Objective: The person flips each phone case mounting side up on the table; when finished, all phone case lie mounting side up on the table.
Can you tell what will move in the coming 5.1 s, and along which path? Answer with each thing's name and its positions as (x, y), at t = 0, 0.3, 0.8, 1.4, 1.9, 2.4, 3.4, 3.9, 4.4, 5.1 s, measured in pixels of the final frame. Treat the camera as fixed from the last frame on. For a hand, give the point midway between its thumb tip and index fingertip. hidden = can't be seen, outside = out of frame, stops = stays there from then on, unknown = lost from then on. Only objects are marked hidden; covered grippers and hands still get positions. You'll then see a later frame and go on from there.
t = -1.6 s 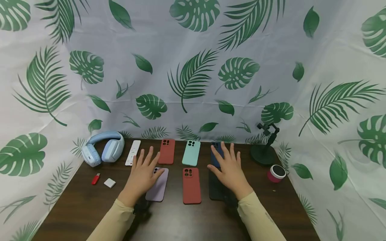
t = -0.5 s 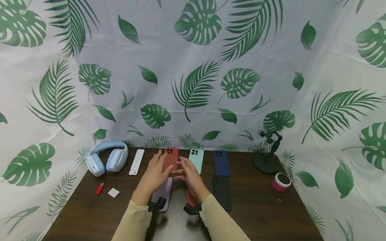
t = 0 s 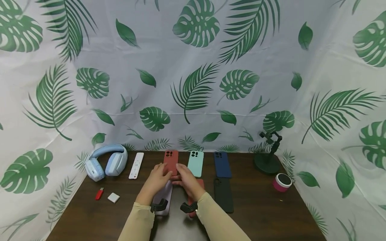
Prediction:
left hand: (171, 167) (170, 170) (173, 172) (175, 174) (177, 174) (174, 169) (167, 167) (167, 170) (169, 171) (190, 169)
right hand: (178, 164) (177, 166) (176, 168) (178, 168) (179, 166) (175, 166) (170, 173) (172, 174) (174, 174) (199, 160)

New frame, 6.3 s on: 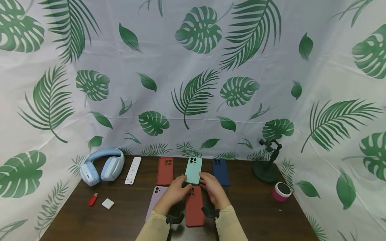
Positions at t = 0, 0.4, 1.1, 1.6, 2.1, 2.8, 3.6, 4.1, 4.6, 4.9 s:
left hand: (191, 179) (191, 180) (192, 182) (194, 183) (199, 180) (198, 179) (196, 177) (193, 175) (188, 175) (186, 175)
right hand: (201, 172) (201, 172) (202, 169) (202, 171) (201, 170) (197, 174) (195, 179) stops

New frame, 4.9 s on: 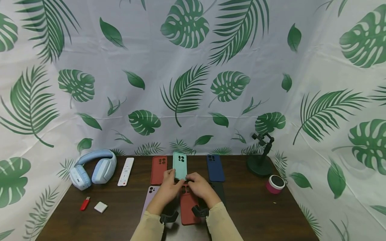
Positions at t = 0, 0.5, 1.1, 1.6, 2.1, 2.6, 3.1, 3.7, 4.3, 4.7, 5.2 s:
left hand: (180, 173) (181, 174) (183, 175) (186, 173) (199, 171) (209, 170) (213, 172) stops
right hand: (189, 179) (191, 178) (192, 176) (193, 173) (213, 165) (227, 166) (225, 171) (224, 172) (224, 171) (226, 168) (220, 165)

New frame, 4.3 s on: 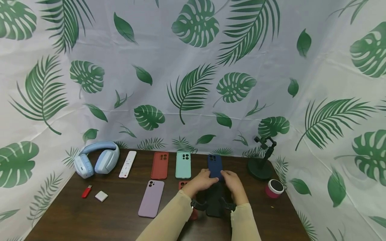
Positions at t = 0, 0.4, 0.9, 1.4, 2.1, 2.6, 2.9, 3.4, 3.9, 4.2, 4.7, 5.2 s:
navy blue phone case: (215, 167) (216, 166) (215, 163) (211, 161) (208, 161) (207, 161) (207, 164) stops
left hand: (215, 175) (216, 174) (216, 172) (214, 166) (213, 164) (209, 165) (207, 167) (208, 171) (208, 171) (209, 173) (214, 182) (216, 189)
right hand: (224, 171) (226, 168) (221, 165) (218, 164) (215, 168) (216, 167) (216, 168) (217, 168) (217, 169) (222, 172) (229, 182) (231, 192)

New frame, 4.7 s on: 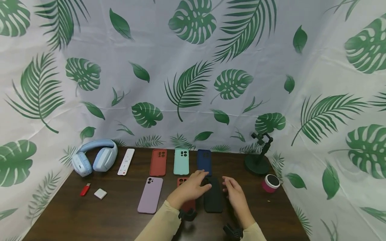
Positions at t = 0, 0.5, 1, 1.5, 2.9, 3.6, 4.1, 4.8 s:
left hand: (212, 178) (214, 185) (211, 183) (211, 186) stops
right hand: (226, 178) (229, 188) (224, 191) (222, 192) (220, 191) stops

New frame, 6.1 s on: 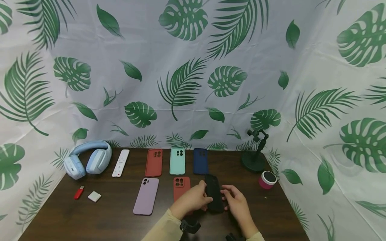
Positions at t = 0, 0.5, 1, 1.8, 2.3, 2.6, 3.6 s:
left hand: (211, 192) (213, 197) (211, 194) (178, 185) (175, 187) (176, 189) (178, 193)
right hand: (225, 188) (226, 189) (227, 185) (196, 189) (193, 191) (192, 193) (191, 200)

